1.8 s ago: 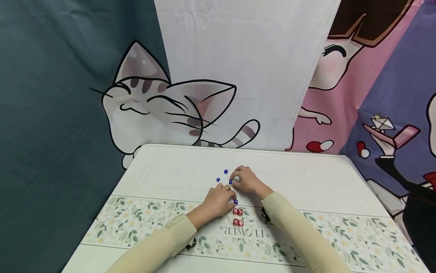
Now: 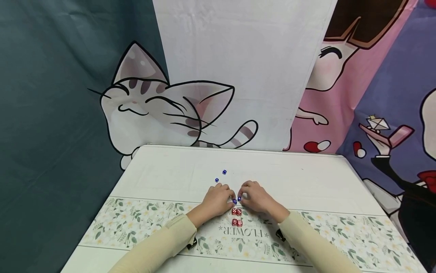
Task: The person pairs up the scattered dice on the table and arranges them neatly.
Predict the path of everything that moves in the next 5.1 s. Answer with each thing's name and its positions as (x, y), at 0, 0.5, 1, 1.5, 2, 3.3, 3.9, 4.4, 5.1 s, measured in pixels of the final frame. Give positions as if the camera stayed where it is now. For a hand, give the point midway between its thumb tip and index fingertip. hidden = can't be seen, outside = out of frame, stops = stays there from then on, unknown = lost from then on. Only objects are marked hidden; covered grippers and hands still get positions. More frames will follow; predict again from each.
small blue die: (217, 180) (217, 180) (217, 180) (217, 180) hidden (217, 180) (218, 181) (219, 181) (227, 188)
left hand: (234, 204) (234, 203) (235, 203) (234, 203) (226, 192) (217, 182) (218, 183) (218, 184) (227, 191)

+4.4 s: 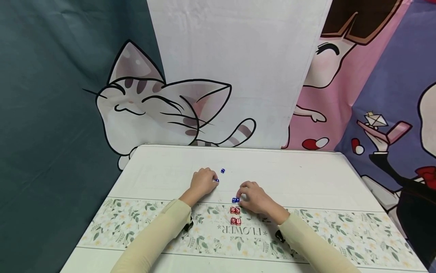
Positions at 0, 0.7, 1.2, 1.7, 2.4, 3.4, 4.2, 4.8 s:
small blue die: (217, 180) (226, 187) (230, 191) (231, 192) stops
small blue die: (223, 171) (223, 171) (223, 171) (223, 171) (223, 171) (223, 170) (231, 177) (236, 184)
left hand: (216, 183) (225, 190) (229, 194) stops
right hand: (237, 203) (238, 202) (240, 194) (238, 185) (227, 173) (223, 172) (231, 178) (236, 186)

